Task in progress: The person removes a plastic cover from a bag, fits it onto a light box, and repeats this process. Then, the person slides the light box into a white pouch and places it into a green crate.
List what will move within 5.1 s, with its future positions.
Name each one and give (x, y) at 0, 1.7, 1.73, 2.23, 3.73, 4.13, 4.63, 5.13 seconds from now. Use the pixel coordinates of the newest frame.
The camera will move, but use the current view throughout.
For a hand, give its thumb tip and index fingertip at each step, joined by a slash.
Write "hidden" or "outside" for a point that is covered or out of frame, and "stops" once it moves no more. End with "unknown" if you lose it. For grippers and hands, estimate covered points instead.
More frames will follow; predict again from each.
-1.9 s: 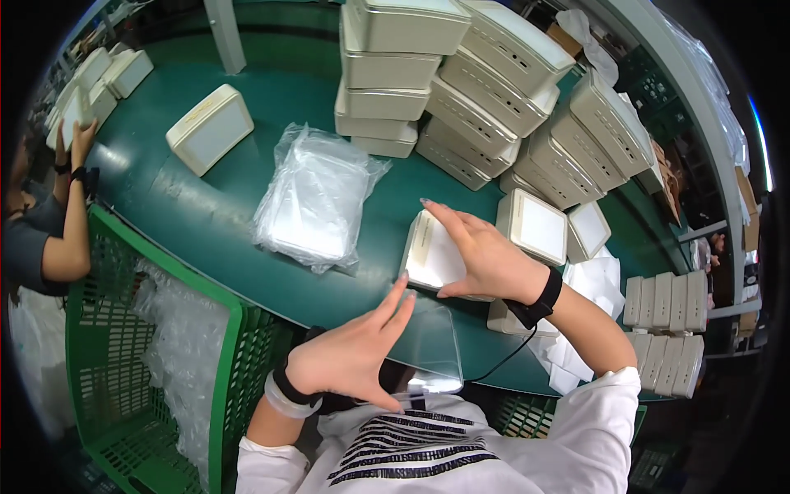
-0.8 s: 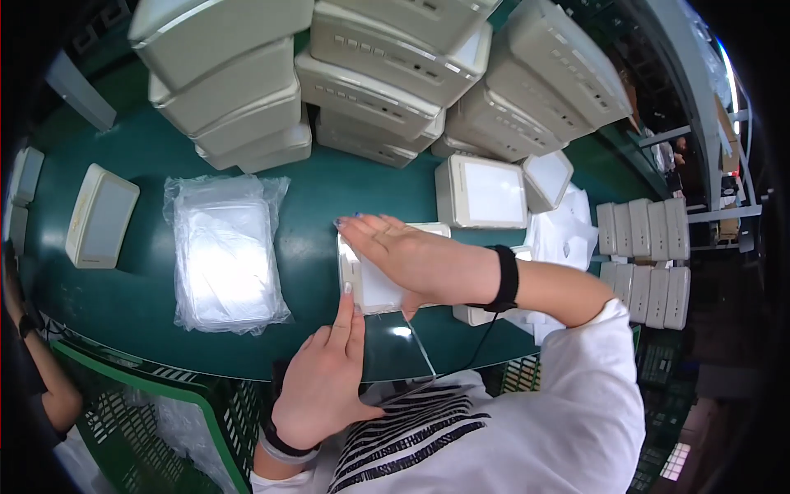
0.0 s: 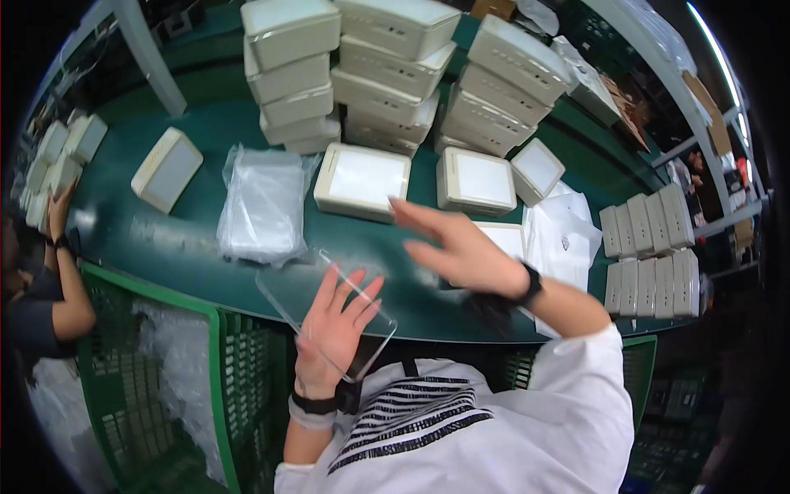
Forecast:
beige light box: (494, 247) (490, 260) (491, 259) (493, 259) (371, 161) stops
clear plastic cover: (327, 314) (491, 258) (492, 258) (495, 257) (373, 155) stops
clear plastic bag: (264, 206) (264, 206) (264, 206) (264, 206) (249, 205) (409, 303) (395, 340) (428, 364)
clear plastic cover: hidden hidden hidden hidden (255, 197) (414, 275) (398, 315) (433, 317)
clear plastic cover: hidden hidden hidden hidden (255, 197) (416, 271) (400, 313) (436, 316)
left hand: (318, 339)/(345, 260) (452, 302)/(465, 225) (452, 303)/(465, 225) (451, 302)/(463, 224) (260, 236)/(240, 212) (380, 349)/(384, 313) (374, 385)/(384, 353) (403, 376)/(414, 350)
right hand: (409, 260)/(393, 199) (522, 296)/(518, 222) (523, 296)/(518, 222) (524, 300)/(514, 228) (473, 260)/(468, 212) (491, 328)/(405, 232) (486, 362)/(395, 259) (494, 346)/(426, 246)

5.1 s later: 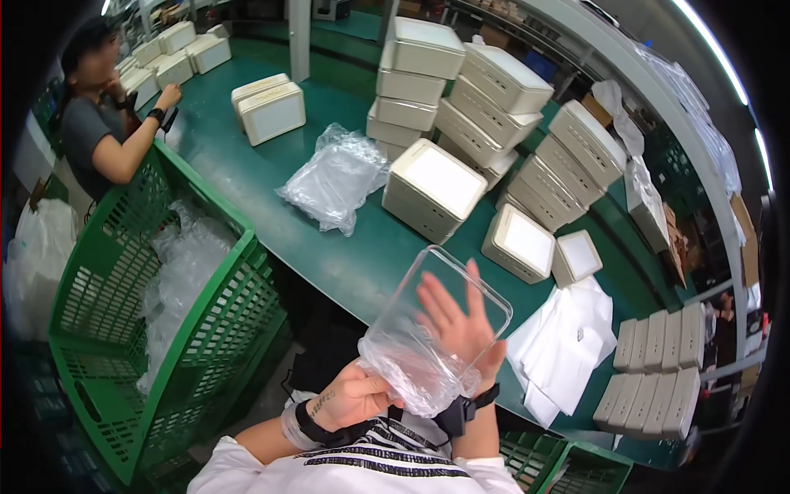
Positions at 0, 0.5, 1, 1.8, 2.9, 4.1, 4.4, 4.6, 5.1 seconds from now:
clear plastic bag: (413, 367) (217, 272) (198, 280) hidden hidden hidden hidden hidden hidden
clear plastic cover: (438, 321) (476, 313) (461, 315) (377, 288) (364, 241) (349, 177) stops
clear plastic cover: (441, 321) (477, 313) (461, 315) (535, 279) (372, 243) (348, 180) stops
left hand: (382, 374)/(404, 355) (157, 271)/(155, 258) (310, 314)/(300, 221) (384, 350)/(383, 259) (373, 312)/(378, 226) (338, 334)/(333, 330) (333, 275)/(331, 265) (324, 271)/(324, 262) (336, 323)/(324, 323)
right hand: (487, 359)/(455, 265) (535, 320)/(488, 246) (505, 337)/(485, 248) (540, 290)/(550, 226) (362, 293)/(382, 187) (480, 402)/(492, 397) (486, 387)/(494, 379) (452, 409)/(450, 406) (466, 397)/(470, 395)

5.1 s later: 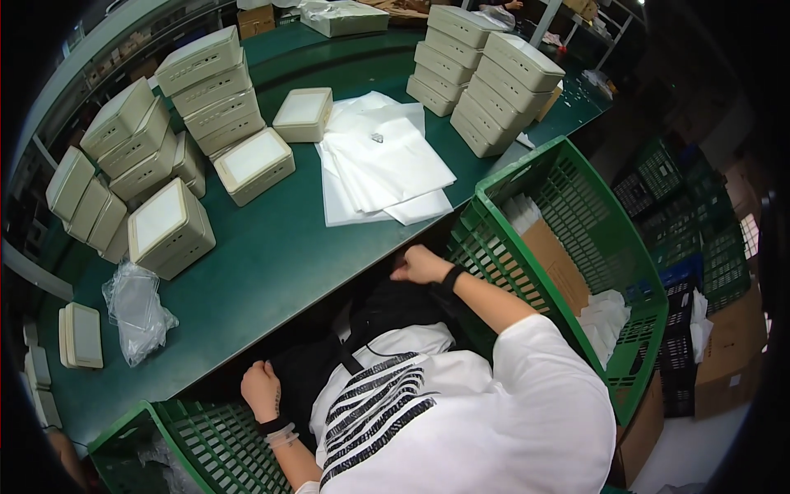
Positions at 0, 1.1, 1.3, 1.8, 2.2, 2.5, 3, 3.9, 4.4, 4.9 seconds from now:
beige light box: (523, 61) (523, 61) (528, 66) (394, 282) (444, 313) (444, 329) (526, 240) (435, 211) (438, 191) (428, 185)
left hand: (268, 362)/(266, 372) (320, 359)/(308, 313) (328, 350)/(325, 320) (342, 270)/(346, 241) (385, 204)/(412, 161) (388, 198)/(418, 181) (401, 195)/(397, 191) (387, 166)/(384, 170) (395, 162)/(397, 158) (404, 160)/(406, 152)
right hand: (396, 272)/(398, 267) (527, 78)/(552, 69) (530, 81)/(559, 71) (434, 326)/(451, 241) (479, 328)/(450, 305) (479, 339)/(447, 316) (517, 259)/(472, 243) (461, 218)/(461, 208) (451, 205)/(443, 201) (431, 193)/(431, 184)

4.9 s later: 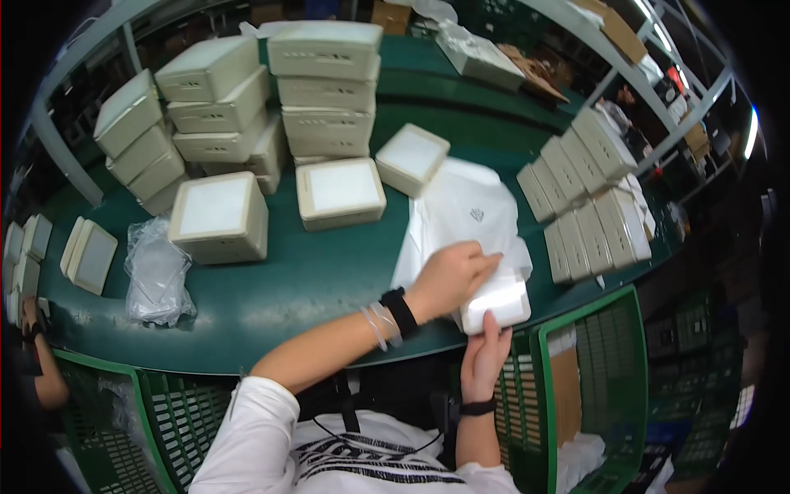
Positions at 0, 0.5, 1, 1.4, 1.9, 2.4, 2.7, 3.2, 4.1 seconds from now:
beige light box: (495, 293) (495, 268) (491, 252) (424, 272) (272, 355) (378, 435) (667, 395) (587, 421) hidden
white pouch: (469, 228) (481, 246) (485, 271) (413, 291) (284, 313) (371, 416) (663, 396) (585, 420) hidden
left hand: (490, 271)/(495, 263) (510, 341)/(518, 331) (471, 431)/(494, 414) (314, 336)/(266, 246) (253, 368)/(232, 360) (295, 390)/(295, 361) (330, 316)/(338, 283) (418, 353)/(427, 341) (369, 393)/(375, 380)
right hand: (496, 307)/(498, 293) (489, 304)/(500, 290) (496, 327)/(529, 305) (446, 286)/(472, 249) (426, 295)/(384, 285) (429, 457)/(455, 419) (651, 419)/(669, 404) (580, 432)/(600, 425) (634, 328)/(637, 321)

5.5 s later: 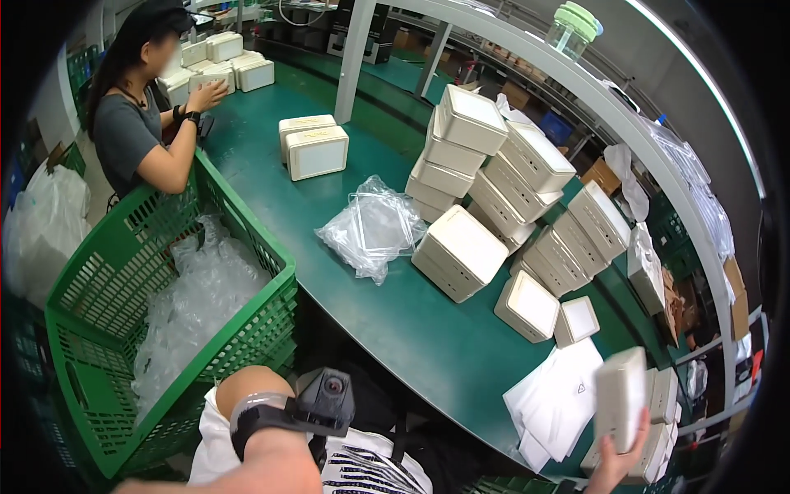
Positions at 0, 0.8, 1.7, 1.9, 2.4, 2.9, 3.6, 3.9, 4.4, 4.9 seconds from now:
beige light box: (621, 399) (433, 414) (510, 415) (562, 410) (562, 405) (553, 421) (548, 446) (529, 449) (503, 450) (496, 438)
left hand: (191, 447)/(175, 380) (416, 424)/(421, 393) (377, 346)/(413, 362) (324, 304)/(364, 306) (343, 347)/(380, 349) (370, 330)/(413, 337) (427, 366)/(462, 378) (428, 378)/(458, 390) (439, 391)/(461, 405) (466, 456)/(469, 403)
right hand: (604, 434)/(645, 408) (505, 439)/(494, 405) (537, 434)/(513, 415) (558, 431)/(534, 412) (574, 426)/(555, 410) (577, 431)/(559, 412) (573, 428)/(548, 411) (568, 427)/(546, 413) (558, 425)/(535, 416) (547, 426)/(523, 419)

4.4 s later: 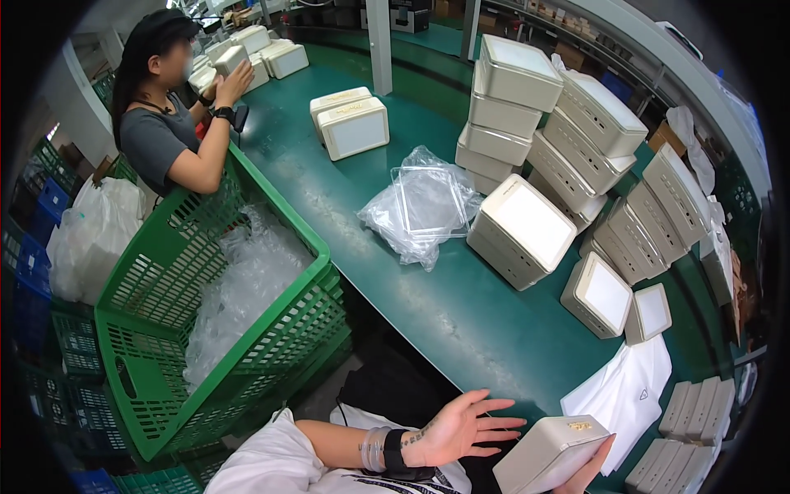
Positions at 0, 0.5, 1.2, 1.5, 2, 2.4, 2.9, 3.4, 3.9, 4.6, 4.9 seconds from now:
beige light box: (552, 456) (547, 444) (568, 435) (534, 449) (530, 451) (568, 429) (563, 429) (558, 429) (555, 431) (563, 433) (537, 434)
left hand: (490, 391)/(514, 405) (507, 467)/(523, 404) (391, 341)/(431, 347) (482, 434)/(496, 421) (483, 474)/(499, 431) (428, 220)/(449, 223) (333, 376)/(326, 269) (455, 407)/(466, 348) (459, 373)/(478, 353) (522, 406)/(539, 382) (502, 428)/(508, 397)
right hand: (613, 436)/(592, 420) (602, 435)/(580, 422) (620, 426)/(598, 413) (591, 428)/(566, 423) (570, 432)/(556, 427) (608, 428)/(593, 420) unknown

